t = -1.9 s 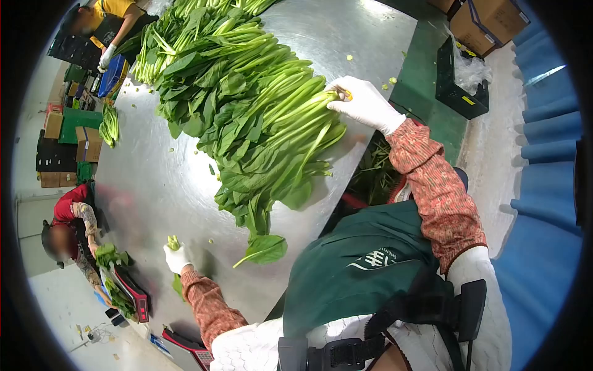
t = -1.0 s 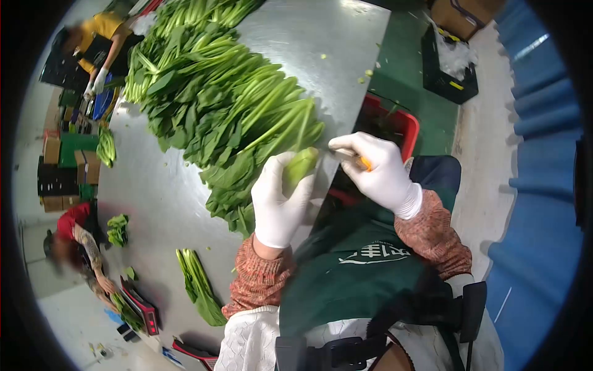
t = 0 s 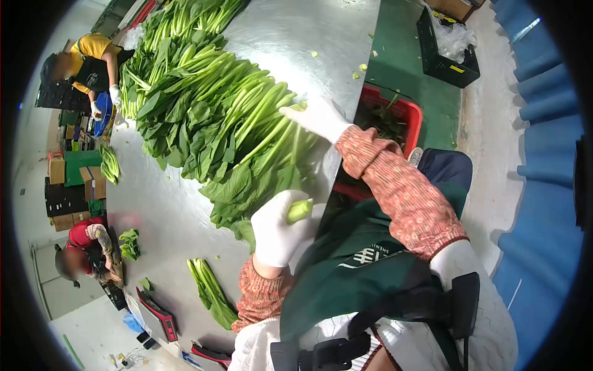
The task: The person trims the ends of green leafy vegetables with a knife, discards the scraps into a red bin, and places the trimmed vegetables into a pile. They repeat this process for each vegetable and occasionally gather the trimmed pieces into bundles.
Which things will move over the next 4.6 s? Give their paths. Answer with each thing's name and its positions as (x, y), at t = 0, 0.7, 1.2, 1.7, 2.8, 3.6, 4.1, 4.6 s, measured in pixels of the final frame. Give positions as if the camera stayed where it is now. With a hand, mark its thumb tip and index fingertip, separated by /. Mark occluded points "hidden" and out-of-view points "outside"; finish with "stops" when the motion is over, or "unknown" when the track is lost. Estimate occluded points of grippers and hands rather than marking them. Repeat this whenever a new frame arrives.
orange utility knife: (381, 135) (352, 130) (341, 153) (310, 169) (344, 155) (359, 177) (376, 196) (442, 166)
bunch of thick-stemmed greens: (296, 211) (296, 177) (302, 166) (282, 198) (254, 207) (298, 197) (310, 206) (382, 163)
left hand: (307, 204)/(303, 199) (293, 166)/(287, 160) (299, 165)/(290, 158) (280, 193)/(272, 183) (275, 206)/(269, 194) (311, 202)/(305, 187) (320, 212)/(314, 196) (396, 177)/(394, 157)
right hand: (284, 111)/(299, 95) (337, 128)/(348, 113) (341, 155)/(332, 141) (315, 173)/(302, 161) (320, 169)/(325, 160) (350, 179)/(341, 162) (372, 189)/(357, 165) (416, 169)/(420, 144)

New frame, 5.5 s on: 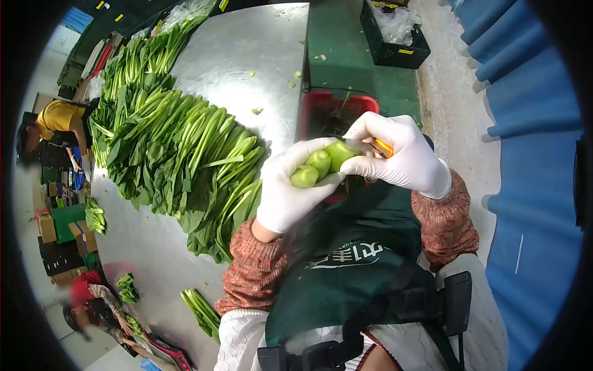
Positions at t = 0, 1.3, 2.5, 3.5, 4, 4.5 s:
orange utility knife: (380, 147) (386, 105) (281, 135) (294, 170) (306, 152) (290, 168)
small bunch of leafy greens: (202, 313) (202, 313) (202, 313) (202, 313) (159, 301) (146, 285)
bunch of thick-stemmed greens: (320, 165) (231, 212) (173, 317) (129, 282) stops
left hand: (337, 177)/(331, 147) (219, 199)/(212, 172) (177, 311)/(177, 313) (179, 311)/(185, 312) (158, 318)/(169, 316) (153, 293)/(148, 296)
right hand: (344, 170)/(357, 149) (357, 105)/(359, 98) (274, 141)/(261, 127) (288, 174)/(274, 166) (302, 159)/(290, 151) (284, 172)/(277, 161)

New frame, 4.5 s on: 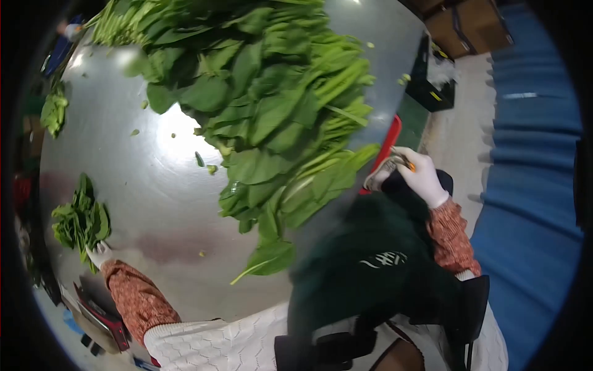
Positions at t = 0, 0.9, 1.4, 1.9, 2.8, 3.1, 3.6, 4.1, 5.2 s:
orange utility knife: (409, 164) (390, 154) (400, 173) (400, 176) (405, 189) (369, 163) (419, 173) (420, 161) (391, 70)
small bunch of leafy greens: (91, 227) (126, 251) (126, 251) hidden hidden hidden hidden hidden hidden
large bunch of leafy greens: (315, 185) (308, 179) (349, 179) (355, 194) (328, 209) (290, 230) (256, 229) (340, 191) (271, 251)
broad leaf with long stalk: hidden hidden hidden hidden hidden hidden (324, 132) (412, 69) (407, 93)
left hand: (95, 239)/(87, 240) (364, 173)/(364, 160) (383, 180)/(379, 171) (398, 202)/(391, 181) (367, 213)/(363, 195) (332, 225)/(333, 223) (307, 210)/(303, 205) (375, 199)/(389, 178) (282, 245)/(269, 214)
right hand: (399, 164)/(395, 150) (381, 154)/(377, 154) (397, 170)/(396, 157) (400, 175)/(395, 159) (393, 197)/(382, 186) (352, 163)/(349, 151) (408, 179)/(404, 186) (409, 162)/(409, 167) (387, 71)/(383, 55)

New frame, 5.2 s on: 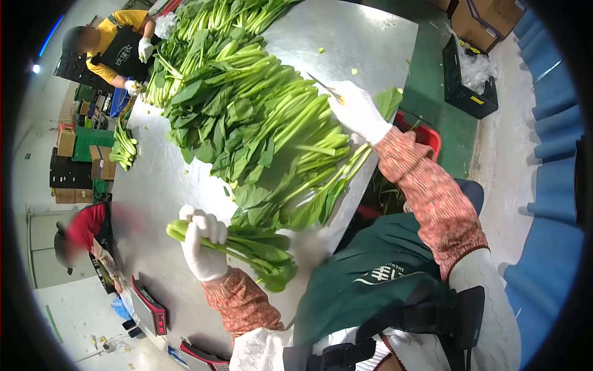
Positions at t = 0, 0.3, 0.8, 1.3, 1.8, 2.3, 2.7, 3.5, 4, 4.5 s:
orange utility knife: (337, 96) (350, 104) (362, 158) (402, 172) (383, 195) (389, 162) (325, 196) (360, 206) (412, 147) (396, 178)
large bunch of leafy greens: (232, 245) (225, 226) (314, 177) (334, 194) (344, 217) (280, 212) (291, 199) (311, 212) (248, 222) (244, 217)
left hand: (193, 222)/(193, 210) (238, 209)/(229, 199) (321, 178)/(321, 156) (334, 194)/(332, 178) (339, 211)/(345, 194) (232, 196)/(232, 163) (287, 192)/(279, 173) (329, 210)/(312, 187) (169, 224)/(171, 198) (166, 231)/(168, 201)
right hand: (330, 100)/(327, 86) (326, 115)/(329, 106) (336, 168)/(339, 153) (384, 171)/(382, 145) (378, 192)/(378, 166) (375, 159)/(371, 157) (304, 208)/(320, 185) (341, 211)/(345, 192) (407, 152)/(409, 138) (380, 180)/(382, 162)

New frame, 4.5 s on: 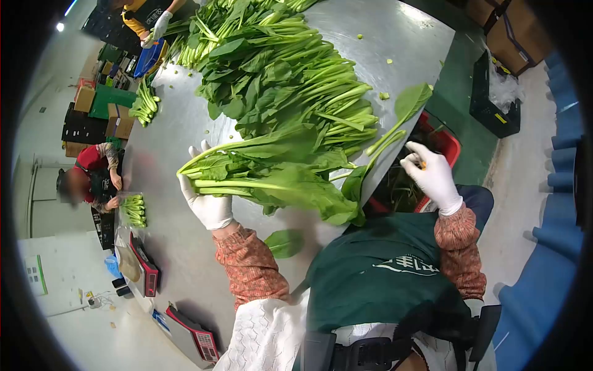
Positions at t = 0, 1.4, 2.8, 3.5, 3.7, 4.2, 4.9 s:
orange utility knife: (420, 164) (409, 170) (398, 196) (403, 219) (471, 172) (385, 199) (391, 188)
large bunch of leafy greens: (264, 176) (219, 214) (348, 207) (353, 217) (273, 200) (257, 206) (234, 209)
leafy green scraps: hidden hidden hidden hidden (344, 192) (334, 195) (308, 201)
left hand: (180, 177)/(188, 148) (223, 193)/(212, 184) (364, 220)/(360, 196) (342, 219)/(349, 198) (283, 195)/(279, 175) (270, 198)/(263, 182) (245, 195)/(236, 182)
right hand: (404, 163)/(408, 146) (385, 171)/(388, 158) (373, 202)/(381, 193) (394, 221)/(393, 208) (455, 166)/(457, 157) (372, 201)/(376, 206) (378, 187)/(379, 172)

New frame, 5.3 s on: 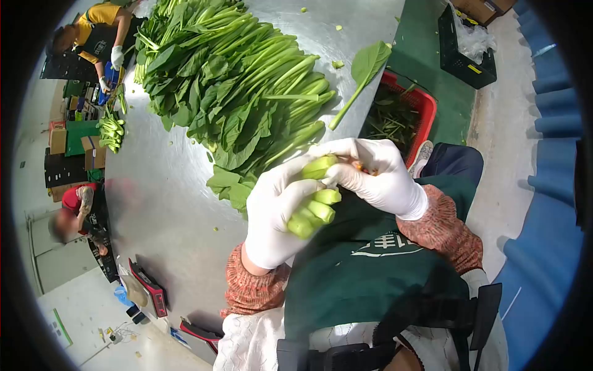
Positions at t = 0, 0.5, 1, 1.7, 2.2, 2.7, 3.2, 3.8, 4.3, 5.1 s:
orange utility knife: (358, 166) (352, 150) (375, 141) (307, 194) (304, 203) (295, 204) (310, 194) (397, 93) (332, 137) (399, 149)
large bunch of leafy greens: (309, 202) (311, 201) (202, 188) (183, 208) (189, 233) (133, 208) stops
oval loose leaf: (264, 236) (264, 236) (264, 236) (264, 236) (264, 236) (264, 236) (275, 230) hidden hidden hidden
single leafy green vegetable: hidden hidden hidden hidden hidden hidden (271, 167) (271, 167) (272, 160) (294, 154)
left hand: (323, 211)/(322, 185) (313, 208)/(317, 188) (141, 206)/(130, 183) (131, 227)/(126, 211) (158, 250)/(159, 243) (143, 236)/(151, 241) (282, 240)/(247, 220) (393, 165)/(391, 145) (315, 162)/(312, 145) (308, 143)/(296, 133)
right hand: (328, 171)/(321, 152) (351, 150)/(341, 122) (344, 147)/(330, 125) (292, 218)/(274, 192) (296, 214)/(274, 202) (287, 213)/(272, 204) (302, 201)/(279, 184) (388, 113)/(386, 93) (318, 138)/(325, 134) (383, 125)/(378, 127)

